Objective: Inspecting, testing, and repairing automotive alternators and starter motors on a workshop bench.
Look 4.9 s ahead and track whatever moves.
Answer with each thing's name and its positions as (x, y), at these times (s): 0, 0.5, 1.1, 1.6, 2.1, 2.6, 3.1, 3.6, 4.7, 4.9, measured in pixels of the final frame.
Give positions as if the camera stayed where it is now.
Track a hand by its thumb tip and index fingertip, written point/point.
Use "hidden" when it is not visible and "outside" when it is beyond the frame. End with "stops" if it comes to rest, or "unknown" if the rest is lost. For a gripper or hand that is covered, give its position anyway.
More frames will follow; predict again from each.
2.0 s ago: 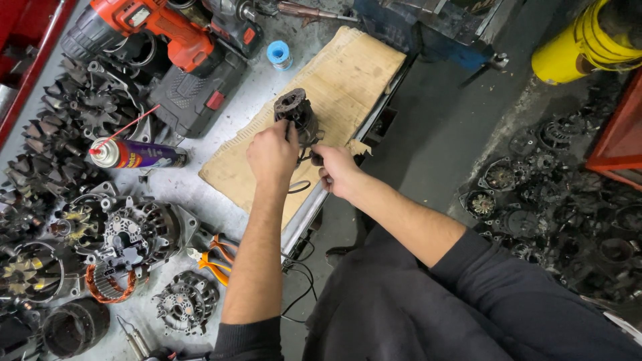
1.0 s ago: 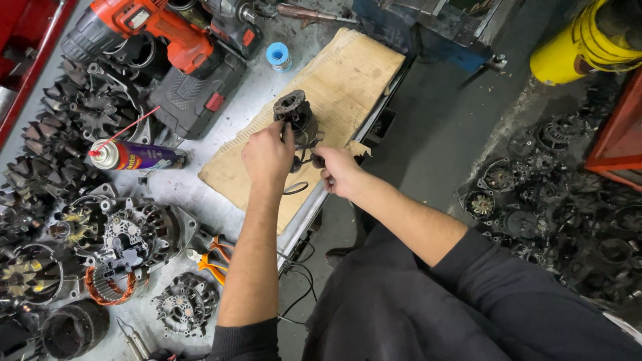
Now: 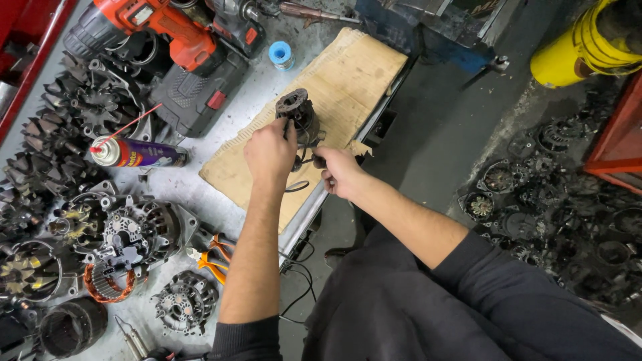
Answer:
dark test lead with thin wire: (319, 160) (318, 160) (319, 158) (319, 160) (319, 159) (321, 157) (333, 147) stops

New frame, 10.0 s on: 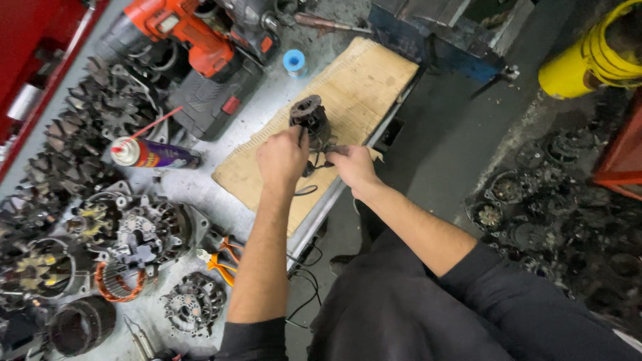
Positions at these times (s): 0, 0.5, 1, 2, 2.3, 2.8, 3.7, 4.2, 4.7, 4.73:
black test lamp probe: (300, 136) (294, 138) (296, 138) (298, 138) (302, 135) (303, 133) hidden hidden (290, 151) (286, 152)
dark test lead with thin wire: (338, 150) (337, 145) (333, 144) (341, 150) (343, 151) (338, 152) (334, 151) (332, 152) (336, 162) (335, 163)
left hand: (306, 133)/(298, 141) (296, 135)/(288, 142) (291, 142)/(284, 146) (295, 138)/(291, 137) (297, 135)/(293, 136) (298, 134)/(294, 135) (296, 134)/(295, 132) (296, 134)/(295, 135) (289, 156)/(281, 150) (286, 159)/(279, 151)

